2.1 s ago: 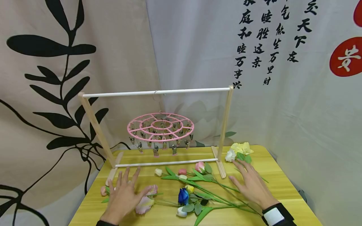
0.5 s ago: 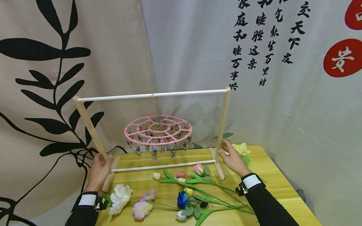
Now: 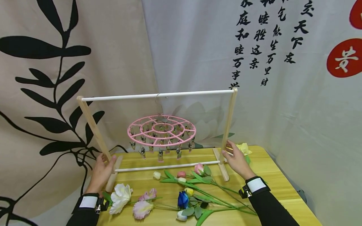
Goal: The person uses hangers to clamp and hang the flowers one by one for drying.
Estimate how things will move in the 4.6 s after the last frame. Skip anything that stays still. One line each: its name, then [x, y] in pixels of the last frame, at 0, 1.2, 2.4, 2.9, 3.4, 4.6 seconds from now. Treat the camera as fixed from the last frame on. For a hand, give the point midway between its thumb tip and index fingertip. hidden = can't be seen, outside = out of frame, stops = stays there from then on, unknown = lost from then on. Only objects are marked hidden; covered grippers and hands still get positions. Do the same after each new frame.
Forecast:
wooden rack with white rods: [158, 95] [174, 98] [181, 101] stops
pink round clip hanger: [162, 129] [178, 134] [183, 138] stops
left hand: [107, 153] [119, 159] [120, 163] [119, 165] [124, 171] [169, 196]
right hand: [223, 145] [239, 151] [245, 155] [245, 156] [242, 168] [240, 207]

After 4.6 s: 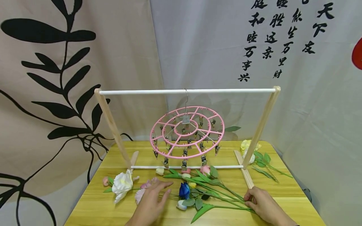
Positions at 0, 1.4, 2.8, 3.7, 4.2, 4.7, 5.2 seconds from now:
pink rose with stem: [213, 178] [196, 174] [192, 184] [195, 181] [194, 179] stops
left hand: [170, 186] [190, 189] [193, 189] [188, 187] [189, 186] [188, 184] [189, 182]
right hand: [242, 202] [229, 182] [221, 181] [239, 161] [208, 165] [197, 166] [195, 166]

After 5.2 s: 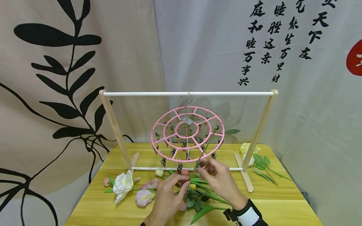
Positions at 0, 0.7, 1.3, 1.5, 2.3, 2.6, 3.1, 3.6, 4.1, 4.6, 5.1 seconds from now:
pink rose with stem: [191, 179] [191, 181] [193, 182] [193, 184] [195, 186] [194, 184] [192, 183] [185, 181] [177, 180] [168, 179] [168, 153]
left hand: [188, 182] [189, 180] [190, 179] [190, 180] [191, 180] [190, 180] [187, 177] [176, 174] [166, 169] [159, 167] [156, 166]
right hand: [195, 167] [195, 166] [195, 167] [194, 167] [193, 169] [192, 168] [189, 167] [194, 175] [202, 180] [206, 183] [210, 185]

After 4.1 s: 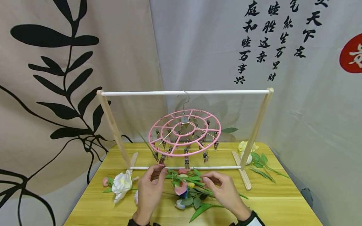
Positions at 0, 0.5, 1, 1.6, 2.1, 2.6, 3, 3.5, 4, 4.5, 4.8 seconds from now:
pink rose with stem: [172, 176] [165, 175] [166, 149] stops
pale blue tulip with green leaves: [205, 207] [205, 207] [205, 207] [205, 207] [205, 206] [204, 205] [204, 197] [203, 193] [203, 190] [202, 184] [197, 181]
left hand: [164, 168] [157, 166] [155, 165] [166, 176] [183, 190] [194, 199] [198, 197] [199, 195] [199, 193] [197, 189] [193, 185]
right hand: [200, 178] [204, 181] [208, 184] [212, 195] [210, 205] [211, 205] [209, 195] [208, 191] [205, 190] [202, 188] [208, 178]

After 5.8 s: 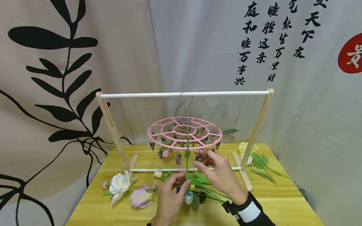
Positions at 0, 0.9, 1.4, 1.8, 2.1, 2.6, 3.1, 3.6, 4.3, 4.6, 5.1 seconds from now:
pale blue tulip with green leaves: [188, 176] [188, 178] [189, 178] [192, 177] [193, 178] [192, 179] [188, 178] [181, 174] [172, 173] [168, 169] [168, 169]
left hand: [188, 178] [188, 177] [189, 177] [191, 176] [191, 175] [191, 175] [185, 174] [179, 173] [170, 173] [167, 176] [175, 189]
right hand: [192, 160] [193, 165] [192, 166] [193, 166] [192, 164] [189, 163] [191, 167] [199, 175] [214, 194] [220, 202] [219, 198]

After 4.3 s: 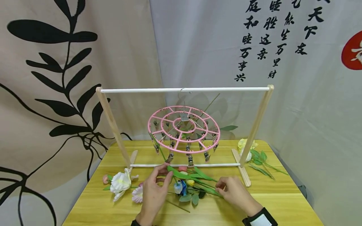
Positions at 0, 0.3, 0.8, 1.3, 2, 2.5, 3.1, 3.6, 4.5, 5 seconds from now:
left hand: [170, 169] [166, 172] [174, 184] [196, 191] [192, 190] [187, 184] [186, 179] [189, 179] stops
right hand: [213, 190] [218, 198] [217, 194] [214, 191] [209, 180] [212, 160] [198, 159] [196, 162] [192, 163] [192, 163]

